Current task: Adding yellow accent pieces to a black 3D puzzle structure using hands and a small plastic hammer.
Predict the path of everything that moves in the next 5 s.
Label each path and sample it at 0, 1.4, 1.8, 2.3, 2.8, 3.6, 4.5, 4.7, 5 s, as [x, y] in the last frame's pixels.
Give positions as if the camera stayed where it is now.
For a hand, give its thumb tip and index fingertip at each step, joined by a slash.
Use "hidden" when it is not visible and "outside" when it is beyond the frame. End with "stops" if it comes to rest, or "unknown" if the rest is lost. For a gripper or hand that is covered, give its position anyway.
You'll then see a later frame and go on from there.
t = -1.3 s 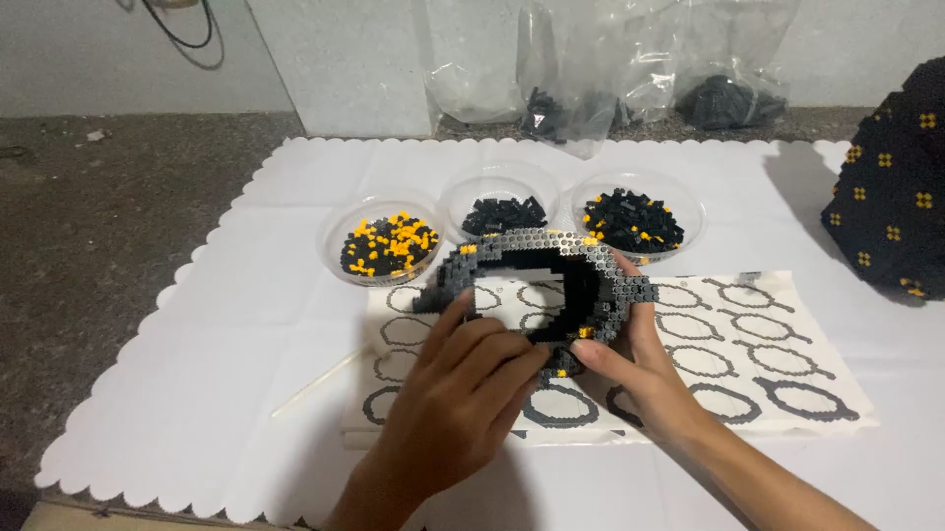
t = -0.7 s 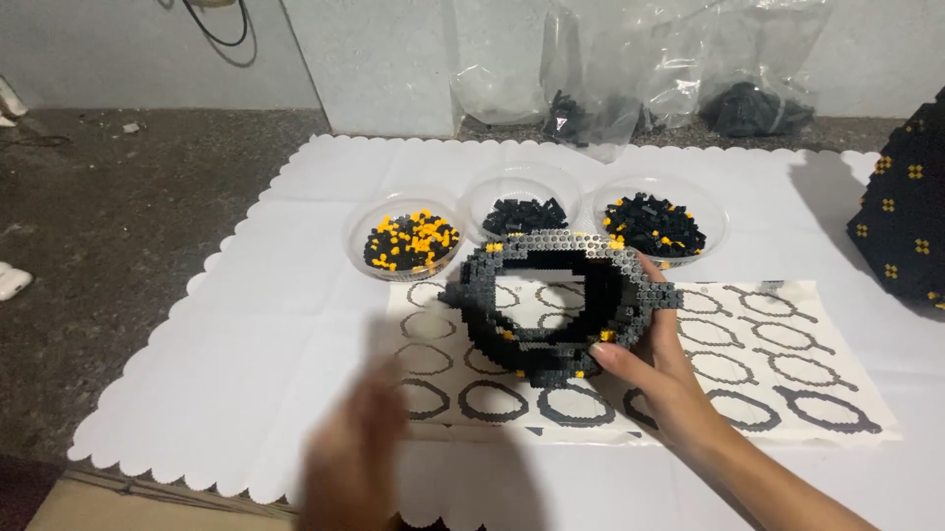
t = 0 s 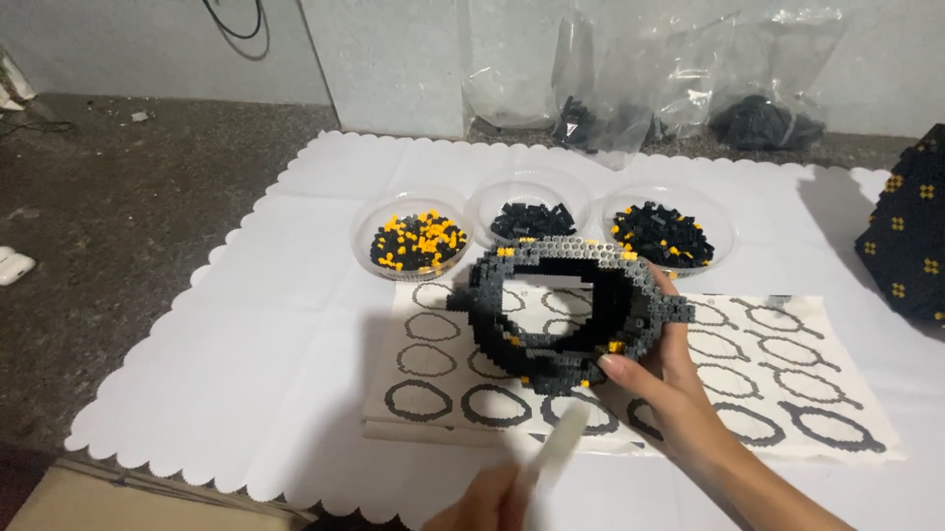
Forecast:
small white plastic hammer: [552, 451] [515, 418] [518, 403] [376, 335] [354, 354] stops
left hand: [525, 472]/[525, 480] [485, 462]/[484, 436] [491, 453]/[498, 433] [358, 346]/[358, 324] [547, 371]/[535, 353] [573, 368]/[565, 361] [565, 364]/[564, 356] [559, 360]/[556, 355] [504, 334]/[504, 312]
right hand: [609, 355]/[648, 262] [605, 359]/[648, 263] [603, 365]/[645, 265] [604, 362]/[645, 263] [608, 356]/[641, 263] [606, 355]/[643, 263] [628, 337]/[632, 272] [611, 339]/[639, 261] [631, 342]/[630, 285]

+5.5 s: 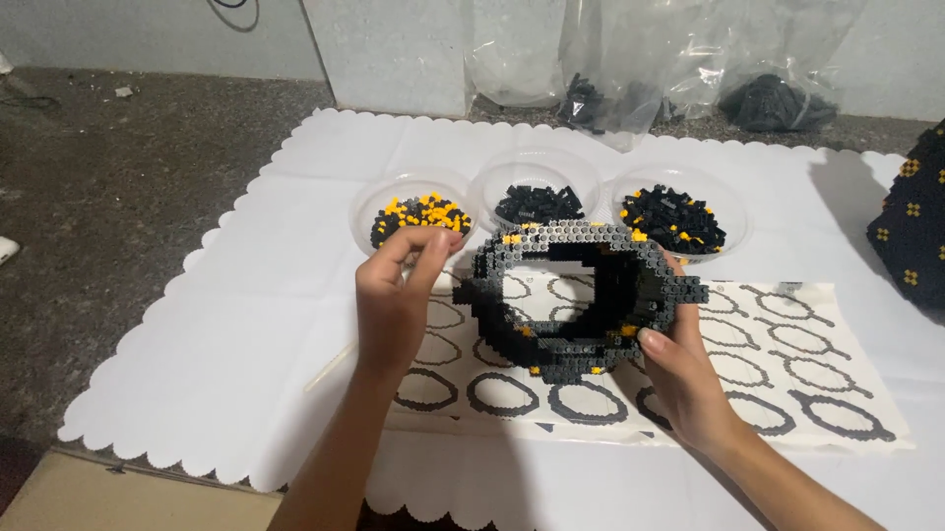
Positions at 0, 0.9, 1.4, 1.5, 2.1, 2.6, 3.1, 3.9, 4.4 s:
left hand: [440, 239]/[457, 245] [421, 217]/[449, 213] [422, 235]/[447, 241] [418, 236]/[438, 237] [429, 193]/[441, 196] [482, 183]/[479, 170] [564, 339]/[563, 327] [543, 363]/[546, 363] [539, 371]/[545, 367]

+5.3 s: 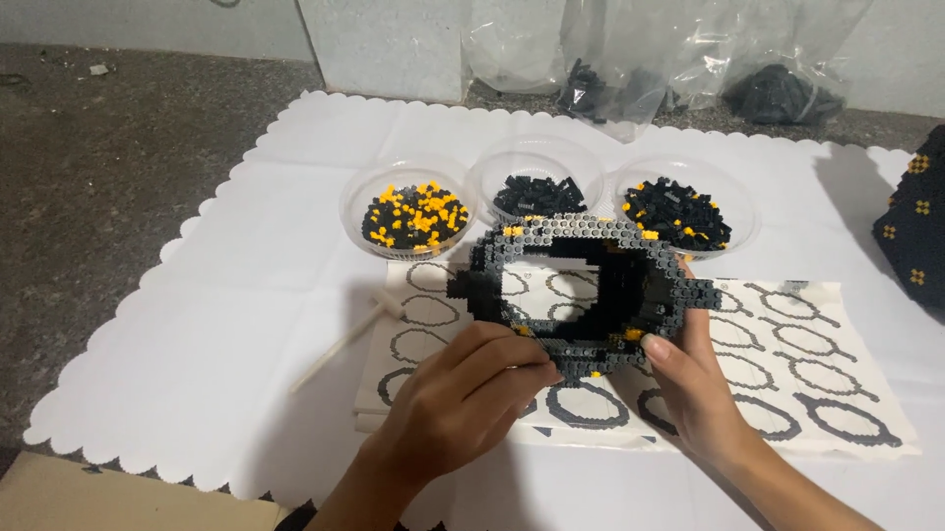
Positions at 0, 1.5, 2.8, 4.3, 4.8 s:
small white plastic hammer: [344, 344] [344, 344] [353, 354] [542, 424] [568, 406]
left hand: [544, 376]/[549, 369] [557, 358]/[564, 379] [345, 382]/[335, 351] [514, 480]/[516, 508] [520, 462]/[523, 472]
right hand: [649, 343]/[651, 276] [652, 339]/[666, 253] stops

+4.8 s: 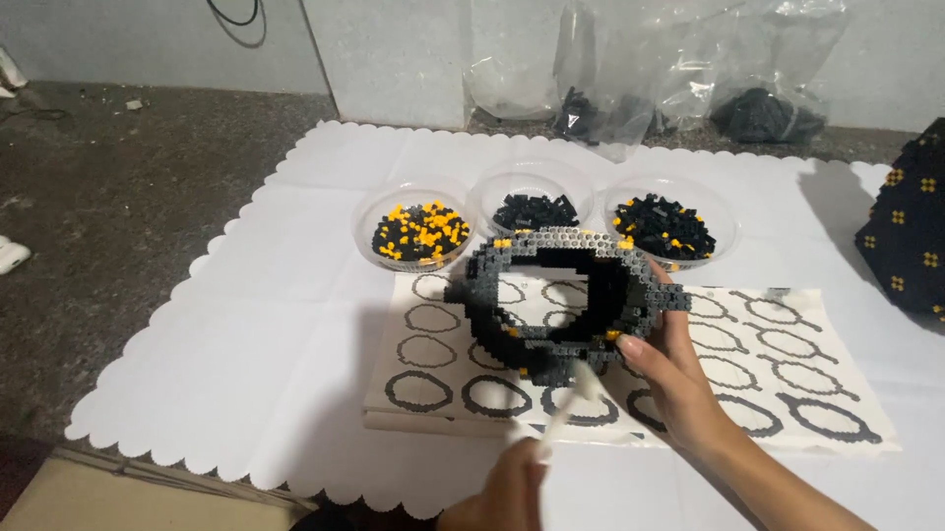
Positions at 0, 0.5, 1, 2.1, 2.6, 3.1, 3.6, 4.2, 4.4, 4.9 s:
small white plastic hammer: [565, 409] [502, 419] [573, 418] [365, 328] [357, 342] [349, 355] stops
left hand: [521, 463]/[524, 473] [482, 478]/[491, 460] [557, 475]/[550, 462] [333, 374]/[342, 359] [458, 240]/[474, 225] [492, 227]/[529, 234] [514, 236]/[546, 245] [507, 230]/[539, 235] [497, 231]/[531, 240] [495, 227]/[529, 238]
right hand: [629, 346]/[645, 263] [627, 341]/[643, 264] [628, 340]/[648, 263] [621, 362]/[649, 264] [630, 346]/[649, 260] [634, 341]/[649, 261] [643, 349]/[635, 285] [637, 345]/[633, 294] [631, 343]/[647, 262] [647, 373]/[798, 297]

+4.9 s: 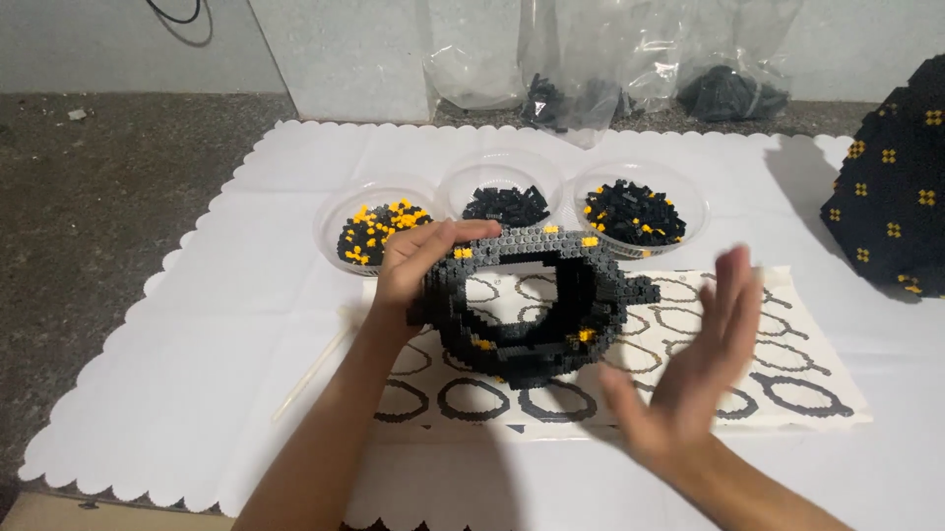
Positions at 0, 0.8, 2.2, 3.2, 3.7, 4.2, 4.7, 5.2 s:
hollow black block structure with yellow accents: [530, 304] [521, 311] [520, 322] [519, 313] stops
left hand: [453, 226]/[490, 235] [445, 227]/[489, 240] [462, 240]/[491, 225] [453, 233]/[474, 227] [453, 221]/[470, 247] [454, 223]/[472, 229] [455, 222]/[472, 235] [455, 219]/[469, 243]
right hand: [613, 368]/[756, 283] [508, 391]/[495, 318] [553, 318]/[587, 236] [547, 293]/[558, 219] [563, 299]/[554, 258] [575, 298]/[567, 250] [583, 293]/[564, 252] [583, 291]/[562, 260]

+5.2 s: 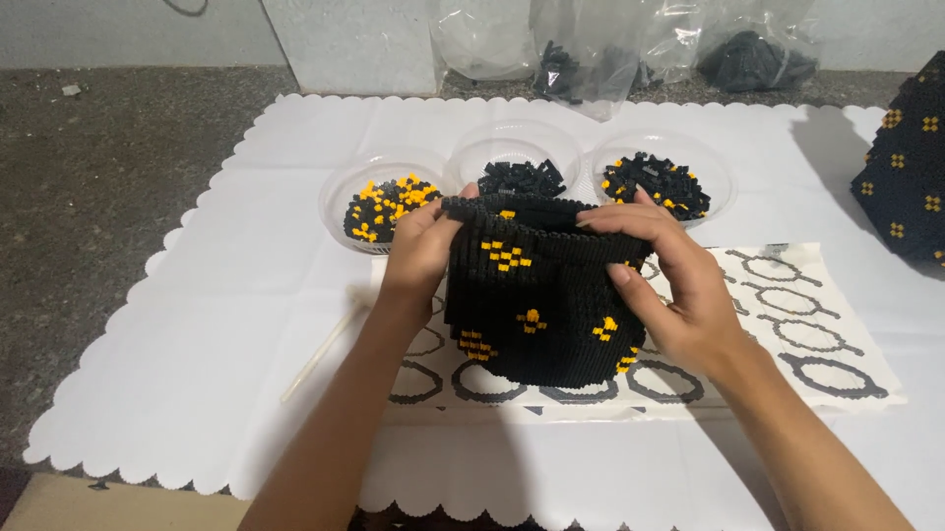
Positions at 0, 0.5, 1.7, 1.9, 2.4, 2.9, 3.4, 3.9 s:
hollow black block structure with yellow accents: [545, 291] [546, 292] [540, 293] [538, 295] [544, 291] [543, 290] [524, 291] [522, 283]
left hand: [472, 189]/[486, 215] [473, 191]/[488, 210] [470, 192]/[482, 217] [472, 191]/[479, 218] [433, 181]/[456, 176] [540, 254]/[541, 229] [499, 250]/[508, 216] [491, 231]/[493, 208]
right hand: [617, 264]/[593, 230] [619, 265]/[595, 228] [597, 280]/[604, 223] [591, 289]/[610, 227] [604, 267]/[597, 234] [601, 264]/[593, 233] [597, 259]/[578, 214] [591, 255]/[579, 212]

